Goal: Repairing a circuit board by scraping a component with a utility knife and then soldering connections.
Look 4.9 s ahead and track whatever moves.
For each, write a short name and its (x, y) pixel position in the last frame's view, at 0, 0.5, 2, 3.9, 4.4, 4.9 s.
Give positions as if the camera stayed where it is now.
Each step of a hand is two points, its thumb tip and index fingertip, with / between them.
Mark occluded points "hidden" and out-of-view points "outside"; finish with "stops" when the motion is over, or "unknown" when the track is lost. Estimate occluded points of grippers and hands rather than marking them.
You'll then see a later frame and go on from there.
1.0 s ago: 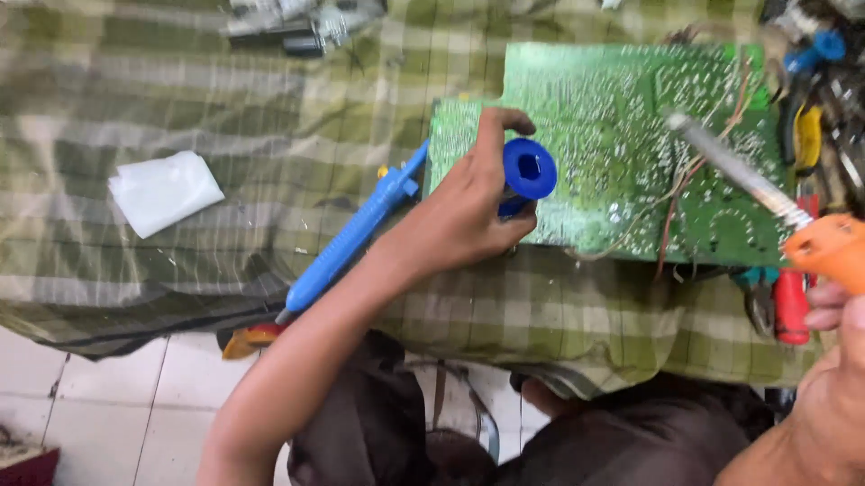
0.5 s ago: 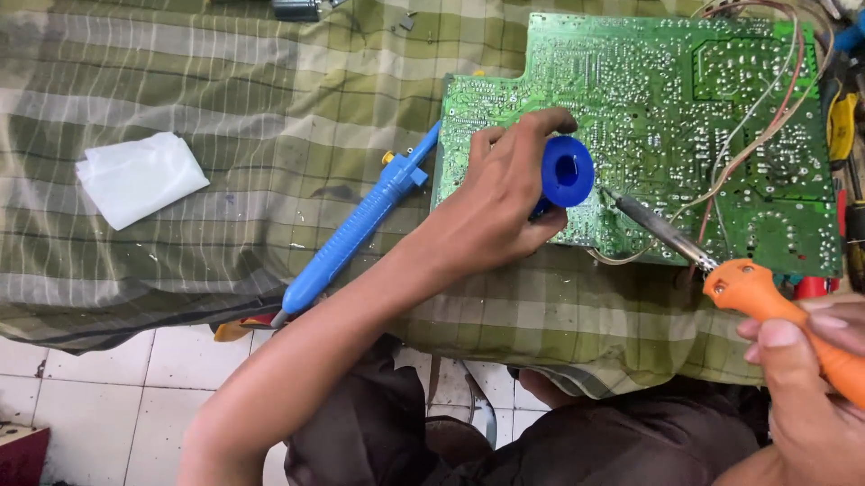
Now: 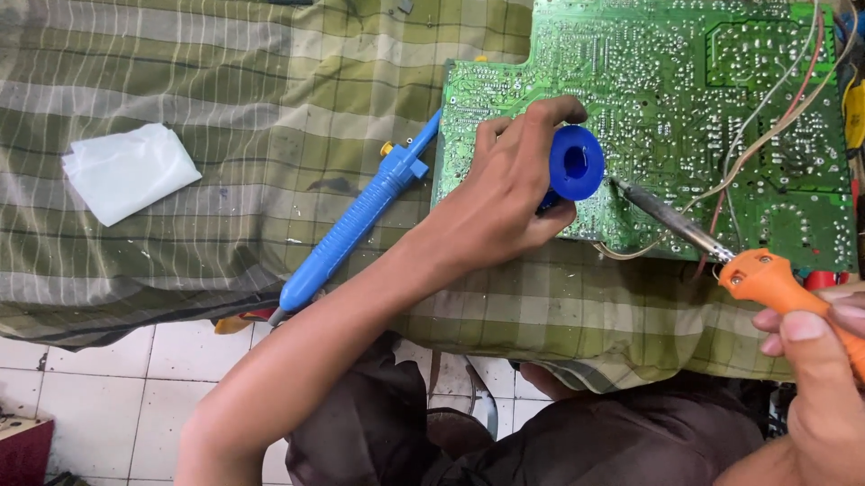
blue solder wire spool: (572, 166) (576, 170) outside (621, 295) (782, 330) (692, 199)
orange-handled soldering iron: (752, 274) (745, 275) outside hidden outside outside
left hand: (577, 208)/(584, 128) (578, 210)/(588, 131) (551, 5)/outside (671, 316)/(646, 248) (785, 371)/(856, 246) (703, 203)/(730, 192)
right hand: (807, 318)/(830, 304) (797, 323)/(821, 308) outside outside (775, 352)/(796, 337) outside

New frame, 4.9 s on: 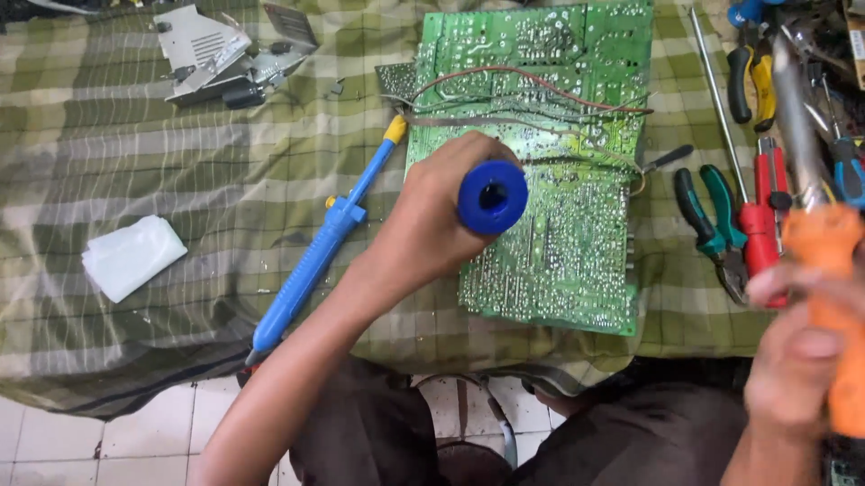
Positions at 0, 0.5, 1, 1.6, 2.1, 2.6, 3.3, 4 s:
blue solder wire spool: (491, 198) (489, 212) (489, 215) (491, 215) (491, 215) (492, 215) (505, 221) (532, 220)
orange-handled soldering iron: (822, 236) (627, 269) (611, 265) (615, 263) (621, 265) (620, 267) (666, 276) (658, 275)
left hand: (507, 200)/(508, 188) (489, 210)/(493, 191) (506, 213)/(501, 186) (508, 210)/(504, 189) (511, 213)/(506, 188) (512, 213)/(505, 187) (526, 214)/(519, 191) (545, 210)/(544, 190)
right hand: (797, 332)/(759, 297) (640, 309)/(667, 308) (624, 305)/(645, 304) (629, 294)/(655, 299) (643, 290)/(651, 300) (639, 294)/(650, 293) (690, 303)/(701, 314) (681, 305)/(695, 315)

